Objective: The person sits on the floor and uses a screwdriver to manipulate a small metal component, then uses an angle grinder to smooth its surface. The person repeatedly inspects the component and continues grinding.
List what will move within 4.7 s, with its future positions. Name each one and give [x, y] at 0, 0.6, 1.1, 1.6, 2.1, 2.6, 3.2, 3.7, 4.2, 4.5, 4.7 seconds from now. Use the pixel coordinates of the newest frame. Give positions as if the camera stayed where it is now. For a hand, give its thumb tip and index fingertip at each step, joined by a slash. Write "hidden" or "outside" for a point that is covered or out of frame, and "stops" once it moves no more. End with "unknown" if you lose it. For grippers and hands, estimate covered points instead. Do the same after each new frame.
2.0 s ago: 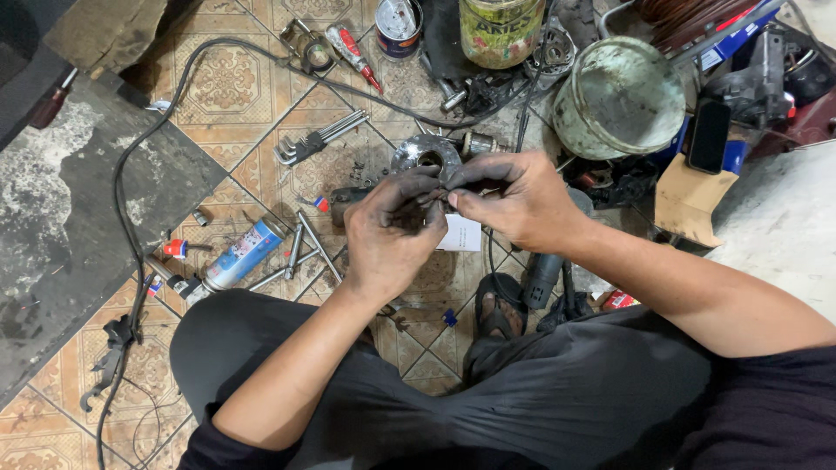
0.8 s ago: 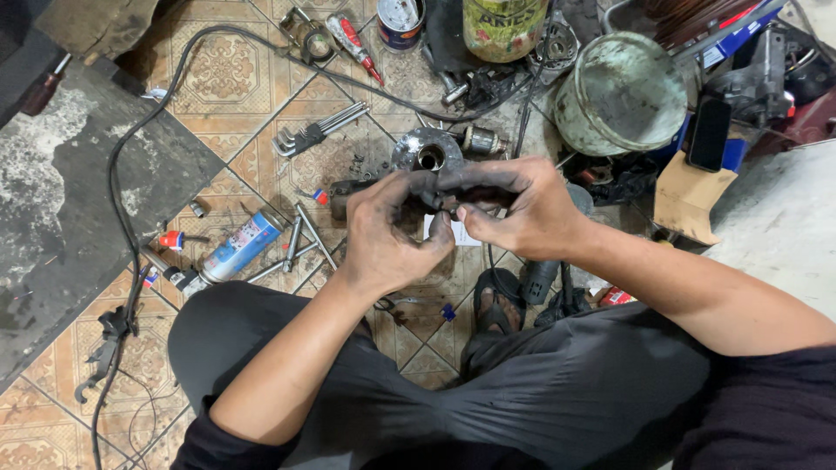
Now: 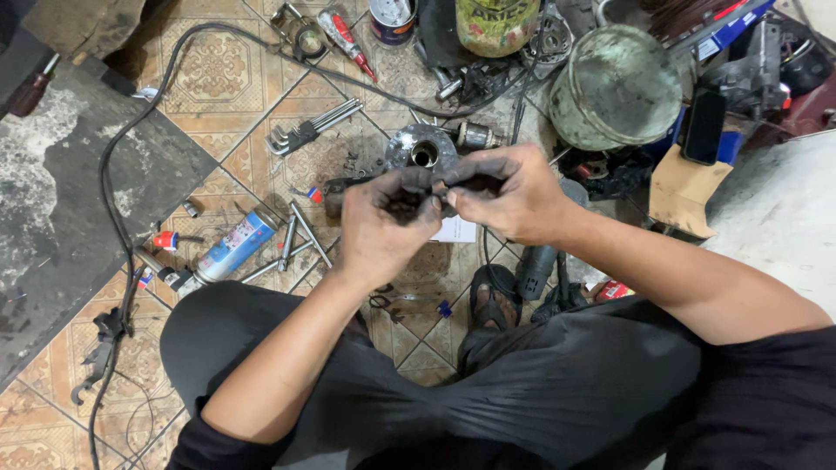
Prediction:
small metal pin with copper disc: [439, 191] [428, 185] [452, 199] [452, 205] [440, 196] [440, 195] [449, 196] [453, 195] stops
left hand: [437, 205]/[438, 186] [423, 200]/[415, 166] [453, 245]/[444, 203] [443, 240]/[433, 206] [433, 212]/[426, 194] [431, 203]/[432, 179] [434, 213]/[432, 188] [431, 219]/[436, 188] [438, 213]/[440, 191] [454, 209]/[454, 190] [447, 209]/[448, 193]
right hand: [451, 203]/[441, 188] [446, 201]/[436, 176] [472, 232]/[471, 209] [470, 237]/[469, 216] [466, 218]/[453, 187] [455, 213]/[452, 183] [464, 216]/[460, 185] [467, 221]/[465, 184] [470, 220]/[470, 181] [479, 211]/[479, 183] [505, 184]/[503, 171]

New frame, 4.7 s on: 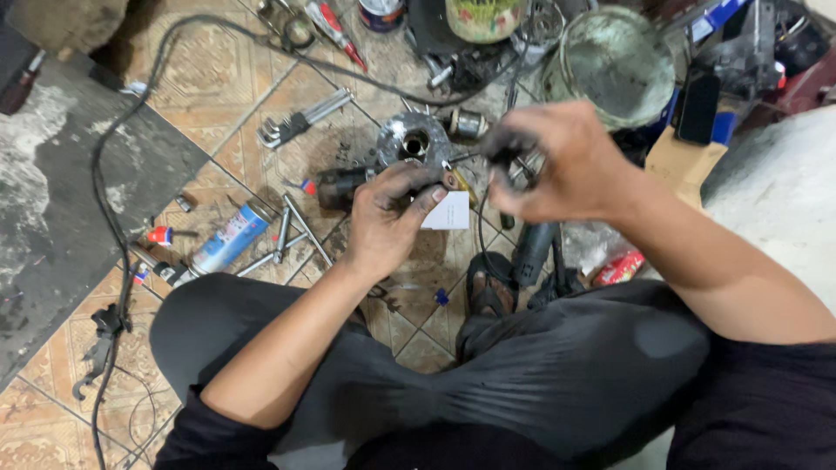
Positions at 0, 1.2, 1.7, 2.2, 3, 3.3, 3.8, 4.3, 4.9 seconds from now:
dark grey angle grinder: [533, 245] [533, 245] [533, 245] [534, 224] [556, 188] [620, 62] [502, 25] [539, 53] [550, 56]
small metal pin with copper disc: [448, 180] [448, 214] [448, 214] [448, 214] [448, 214] [448, 214] [448, 214] hidden hidden
left hand: [440, 195]/[440, 179] [438, 194]/[436, 180] [449, 167]/[453, 162] [405, 154]/[402, 144] [394, 150]/[393, 142] [382, 139]/[382, 129] [382, 146]/[378, 124] [487, 199]/[475, 131] [505, 189]/[493, 131]
right hand: [496, 168]/[494, 154] [503, 177]/[506, 156] [493, 195]/[494, 155] [512, 224]/[540, 231] [526, 190]/[550, 172] [588, 68]/[660, 2] [457, 58]/[497, 63] [528, 20]/[526, 29] [521, 37]/[527, 36]

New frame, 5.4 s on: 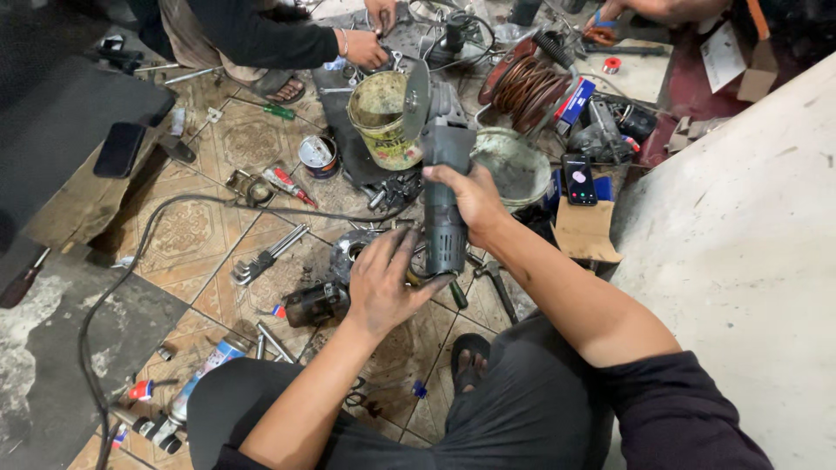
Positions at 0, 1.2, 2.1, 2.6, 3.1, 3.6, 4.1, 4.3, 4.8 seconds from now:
dark grey angle grinder: [444, 176] [453, 190] [436, 195] [430, 192] [425, 193] [434, 194] [433, 194] [417, 198] [427, 193]
left hand: [445, 278]/[412, 232] [450, 294]/[424, 241] [430, 297]/[402, 241] [423, 291]/[399, 241] [416, 293]/[390, 241] [424, 296]/[396, 240] [428, 291]/[395, 235] [411, 297]/[379, 238] [425, 291]/[390, 235]
right hand: [427, 172]/[430, 171] [440, 185]/[444, 185] [416, 195]/[422, 190] [410, 194]/[416, 187] [402, 194]/[410, 183] [411, 194]/[416, 189] [412, 191]/[418, 185] [392, 198]/[398, 191] [405, 195]/[412, 186]

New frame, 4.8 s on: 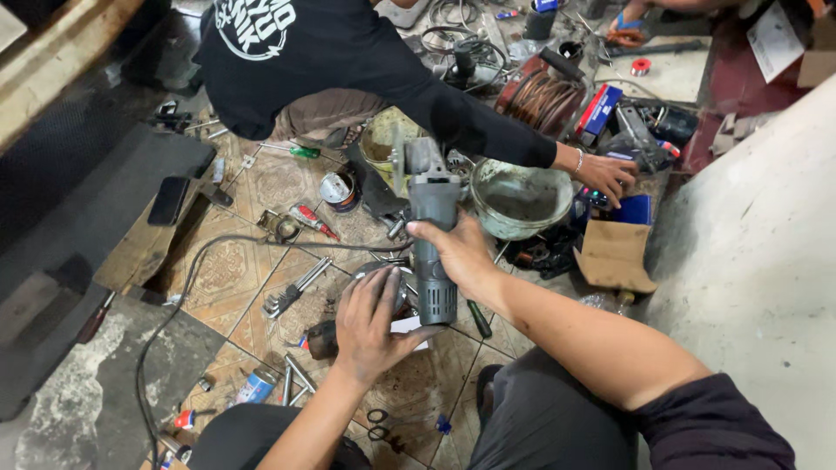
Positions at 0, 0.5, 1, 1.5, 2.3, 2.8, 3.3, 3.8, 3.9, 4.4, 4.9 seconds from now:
dark grey angle grinder: [432, 225] [437, 216] [442, 214] [446, 217] [451, 216] [469, 216] [455, 236] [468, 225] [470, 223] [469, 226] [488, 212]
left hand: [436, 325]/[394, 271] [442, 321]/[399, 266] [448, 322]/[407, 267] [450, 322]/[410, 266] [452, 325]/[407, 256] [374, 270]/[366, 245] [350, 261]/[349, 252] [470, 342]/[439, 289] [469, 345]/[440, 291] [466, 352]/[426, 289] [439, 328]/[418, 288]
right hand: [411, 227]/[421, 217] [420, 221]/[426, 210] [427, 219]/[433, 212] [429, 220]/[435, 216] [436, 216]/[441, 212] [456, 228]/[462, 218] [445, 248]/[449, 234] [464, 222]/[460, 226] [465, 224]/[463, 227] [460, 224]/[463, 224] [483, 207]/[480, 212]

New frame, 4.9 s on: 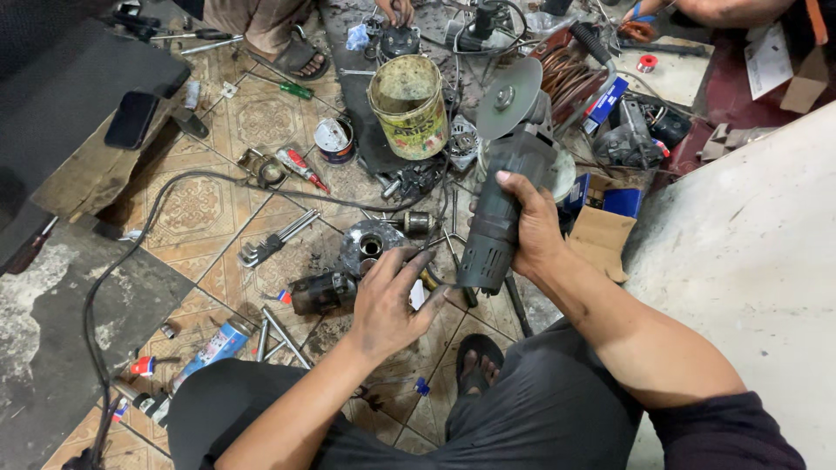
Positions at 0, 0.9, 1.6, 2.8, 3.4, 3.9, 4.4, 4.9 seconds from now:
dark grey angle grinder: [506, 183] [518, 175] [528, 170] [522, 174] stops
right hand: [504, 177]/[495, 183] [519, 168]/[502, 171] [529, 165]/[512, 167] [522, 168]/[504, 171] stops

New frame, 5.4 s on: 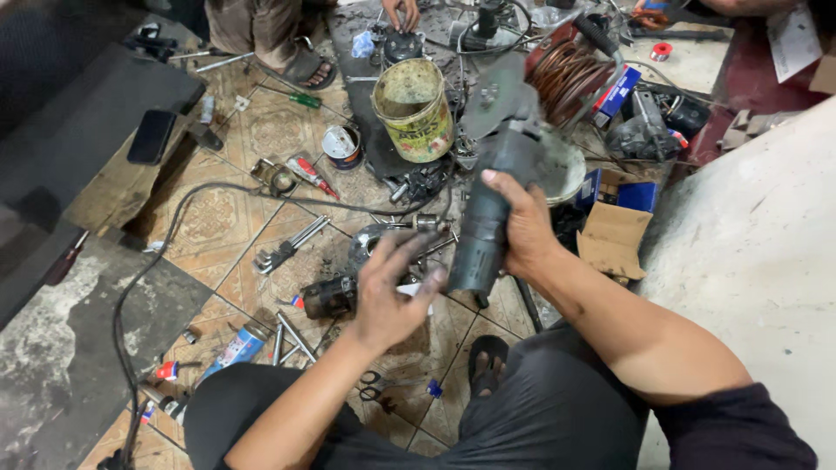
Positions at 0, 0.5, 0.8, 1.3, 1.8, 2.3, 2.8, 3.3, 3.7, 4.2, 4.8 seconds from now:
dark grey angle grinder: [496, 180] [477, 187] [475, 189] [471, 194] [472, 194] [473, 193] [475, 191] [484, 185] [481, 187] stops
left hand: [443, 273]/[430, 234] [432, 256]/[420, 218] [443, 267]/[425, 221] [421, 254]/[427, 231] [424, 256]/[427, 234] [428, 256]/[426, 231] [336, 194]/[320, 164] [456, 305]/[438, 225] [468, 305]/[459, 238] stops
right hand: [490, 177]/[487, 176] [465, 187]/[464, 189] [465, 195]/[465, 192] [459, 199]/[461, 190] [459, 198]/[460, 191] [461, 196]/[462, 190] [464, 192]/[463, 191] [472, 185]/[471, 187] [469, 186]/[469, 187] stops

